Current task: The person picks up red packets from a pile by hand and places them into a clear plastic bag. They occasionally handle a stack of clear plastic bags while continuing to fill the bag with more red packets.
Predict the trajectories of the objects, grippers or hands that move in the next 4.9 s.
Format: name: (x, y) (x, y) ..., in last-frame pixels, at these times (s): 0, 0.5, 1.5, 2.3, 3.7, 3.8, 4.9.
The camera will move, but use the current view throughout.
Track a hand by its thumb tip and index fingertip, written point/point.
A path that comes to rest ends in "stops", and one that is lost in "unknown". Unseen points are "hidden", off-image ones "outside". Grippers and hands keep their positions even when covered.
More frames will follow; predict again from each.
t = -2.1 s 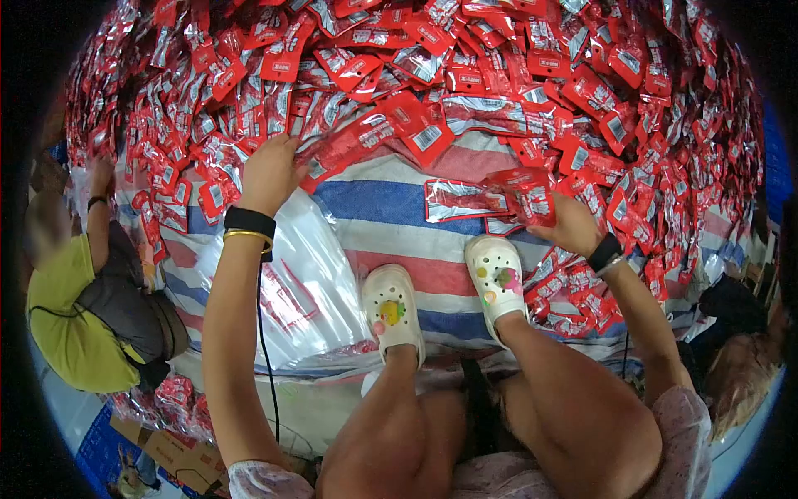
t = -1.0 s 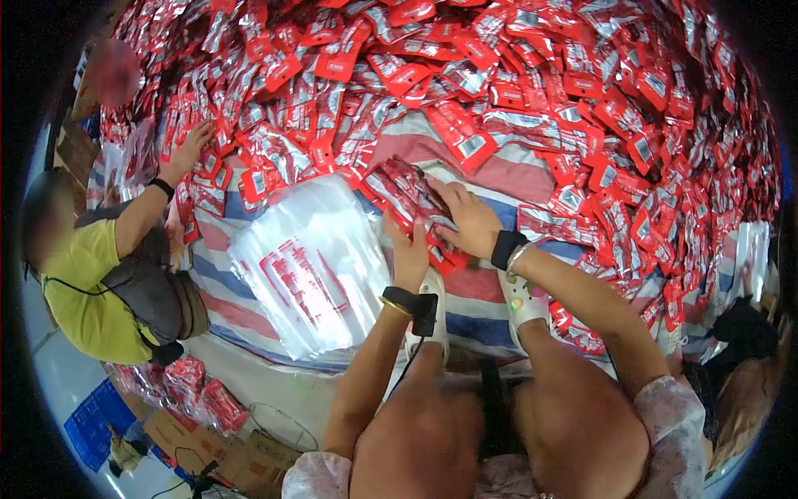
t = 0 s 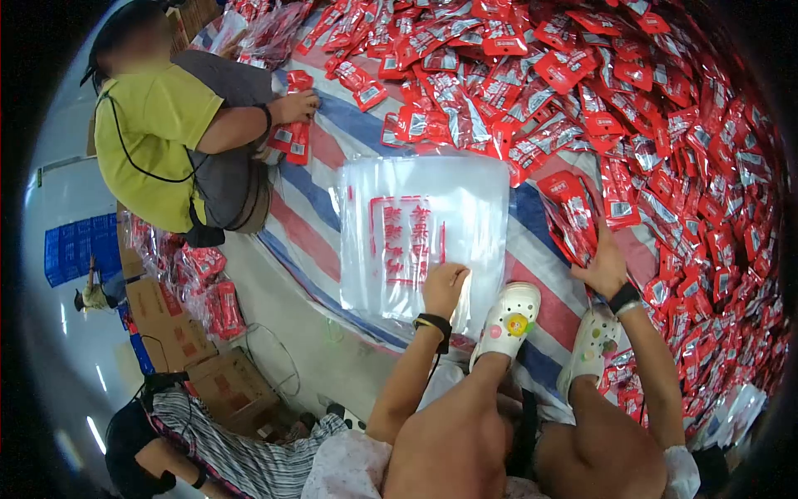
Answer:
clear plastic bag with red print: (421, 240) (423, 245) (415, 260) (607, 214) (453, 208) (455, 207) (471, 229)
bunch of red snack packets: (570, 218) (581, 215) (608, 288) (631, 280) (555, 203) (552, 203) (561, 234)
bunch of red snack packets: hidden hidden hidden hidden (668, 239) (678, 241) (660, 309)
left hand: (465, 273)/(461, 267) (424, 286)/(428, 278) (394, 299)/(400, 296) (574, 374)/(620, 354) (493, 267)/(437, 169) (485, 265)/(428, 173) (490, 289)/(453, 205)
right hand: (576, 267)/(601, 219) (587, 264)/(607, 222) (613, 302)/(591, 287) (634, 313)/(622, 296) (677, 265)/(687, 253) (683, 266)/(692, 255) (658, 339)/(671, 325)

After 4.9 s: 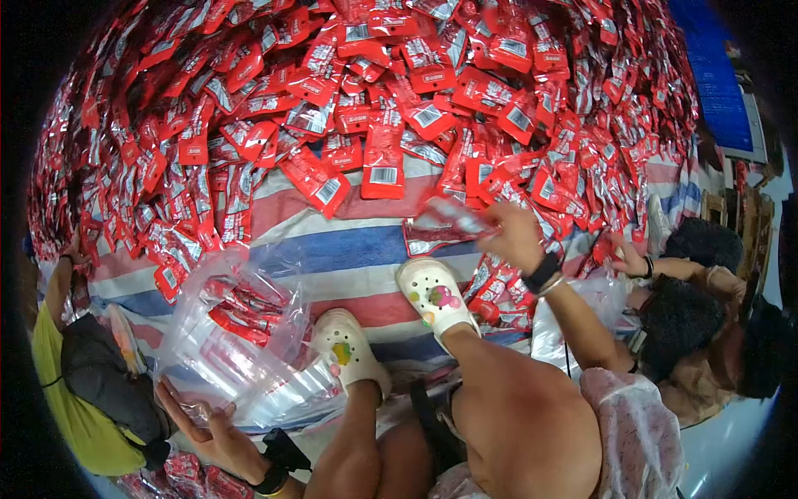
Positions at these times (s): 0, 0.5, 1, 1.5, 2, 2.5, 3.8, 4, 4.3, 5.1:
clear plastic bag with red print: (237, 331) (238, 327) (244, 322) (247, 320) (265, 306) (367, 222) (314, 276) (305, 282) (305, 281) (277, 288)
bunch of red snack packets: (244, 308) (247, 309) (252, 303) (255, 301) (281, 294) hidden hidden hidden hidden hidden
bunch of red snack packets: (455, 218) (519, 201) (435, 240) (490, 182) (503, 130) (354, 196) hidden hidden hidden hidden
bunch of red snack packets: hidden hidden hidden hidden hidden hidden (446, 211) (438, 221) (406, 225) (467, 148)
left hand: (212, 411)/(159, 385) (208, 406)/(160, 383) (208, 396)/(167, 378) (221, 392)/(169, 367) (251, 377)/(185, 329) (389, 374)/(384, 313) (259, 375)/(205, 339) (260, 387)/(199, 341) (258, 380)/(198, 340) (235, 385)/(187, 358)
right hand: (481, 244)/(484, 218) (525, 234)/(537, 206) (461, 276)/(466, 236) (518, 194)/(512, 164) (492, 177)/(490, 147) (347, 248)/(344, 239) (484, 227)/(489, 203) (467, 265)/(474, 223) (414, 250)/(427, 208) (464, 183)/(482, 146)

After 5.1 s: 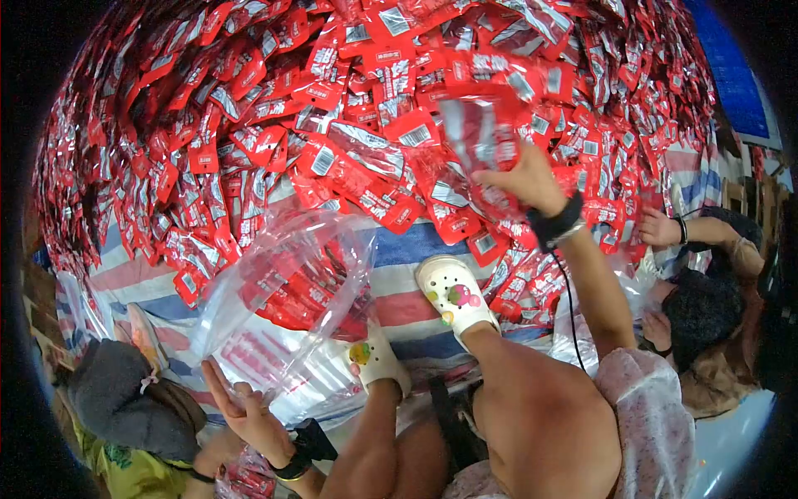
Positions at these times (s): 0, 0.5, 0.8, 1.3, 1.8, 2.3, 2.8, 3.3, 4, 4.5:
bunch of red snack packets: (480, 143) (445, 260) (455, 244) (373, 210) (401, 299) hidden hidden hidden hidden hidden
bunch of red snack packets: hidden hidden hidden hidden hidden hidden hidden (373, 131) (328, 193) (347, 204)
left hand: (253, 389)/(206, 364) (256, 392)/(206, 365) (262, 390)/(209, 360) (277, 387)/(217, 349) (392, 391)/(355, 334) (314, 379)/(257, 330) (289, 380)/(232, 339) (289, 382)/(232, 342) (287, 385)/(232, 346) (284, 383)/(230, 348)
right hand: (479, 181)/(496, 141) (477, 270)/(475, 242) (479, 285)/(476, 246) (405, 237)/(409, 194) (384, 308)/(367, 264) (328, 348)/(300, 321) (368, 195)/(381, 141) (376, 158)/(395, 133) (352, 227)/(349, 181) (363, 227)/(373, 170)

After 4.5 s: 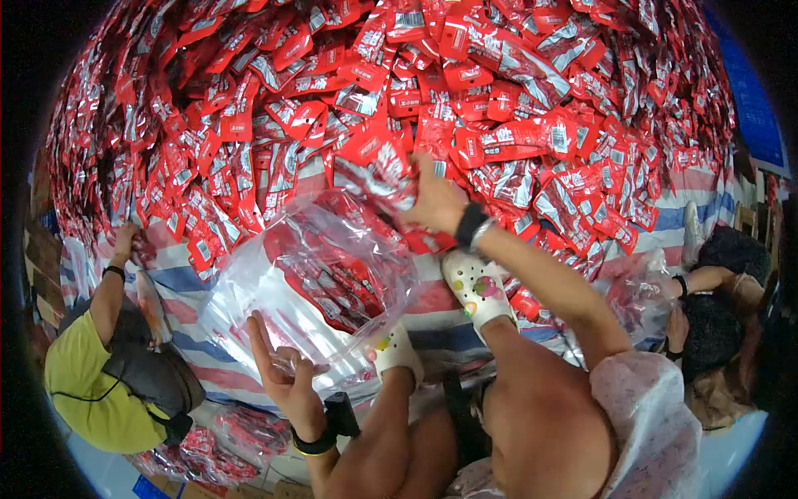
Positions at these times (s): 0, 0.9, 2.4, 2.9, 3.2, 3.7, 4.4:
clear plastic bag with red print: (327, 274) (327, 286) (292, 354) outside outside (375, 472) hidden
bunch of red snack packets: (384, 185) (432, 161) hidden hidden hidden hidden hidden
left hand: (305, 360)/(250, 320) (347, 361)/(282, 303) (292, 379)/(255, 352) outside outside (404, 423)/(399, 423) (349, 239)/(339, 208)
right hand: (398, 209)/(414, 153) (503, 242)/(499, 164) (323, 295)/(313, 294) outside outside/(246, 493) (537, 218)/(534, 192) (451, 239)/(467, 192)

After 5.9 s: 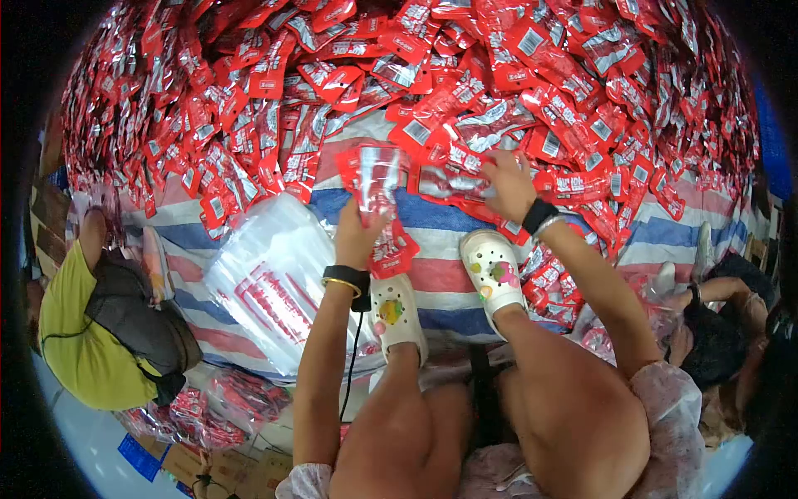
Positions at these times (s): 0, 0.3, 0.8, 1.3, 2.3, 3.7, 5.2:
clear plastic bag with red print: (277, 289) (277, 289) (277, 289) (277, 289) (315, 264) (351, 226) (344, 234)
bunch of red snack packets: (378, 206) (362, 210) (364, 175) (343, 189) (415, 194) (395, 207) (380, 196)
bunch of red snack packets: (451, 182) (415, 148) hidden hidden hidden hidden hidden
bunch of red snack packets: hidden hidden hidden hidden hidden (565, 127) (508, 188)
left hand: (384, 213)/(366, 204) (375, 211)/(353, 214) (378, 212)/(366, 200) (333, 291)/(324, 290) (270, 295)/(272, 296) (324, 291)/(246, 233) (305, 309)/(233, 260)
right hand: (492, 193)/(490, 168) (454, 187)/(458, 161) (397, 214)/(385, 167) (378, 227)/(361, 166) (420, 212)/(417, 202) (576, 190)/(579, 169) (532, 193)/(526, 164)

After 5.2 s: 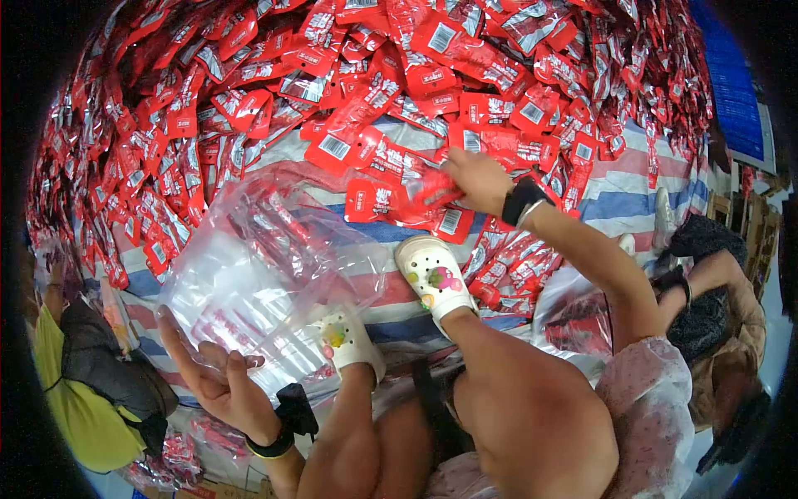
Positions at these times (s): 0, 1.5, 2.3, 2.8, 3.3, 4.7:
bunch of red snack packets: (284, 231) (264, 267) hidden hidden hidden hidden
bunch of red snack packets: (434, 191) (381, 212) (263, 252) (270, 234) stops
bunch of red snack packets: hidden hidden (371, 203) (401, 166) (432, 130) (400, 73)
left hand: (232, 357)/(160, 320) (293, 328)/(220, 257) (240, 365)/(183, 321) (239, 353)/(182, 305) (240, 353)/(182, 307) (234, 356)/(177, 311)
right hand: (461, 192)/(450, 162) (420, 272)/(397, 202) (381, 202)/(385, 171) (403, 70)/(436, 46) (471, 138)/(467, 111) (396, 125)/(415, 92)

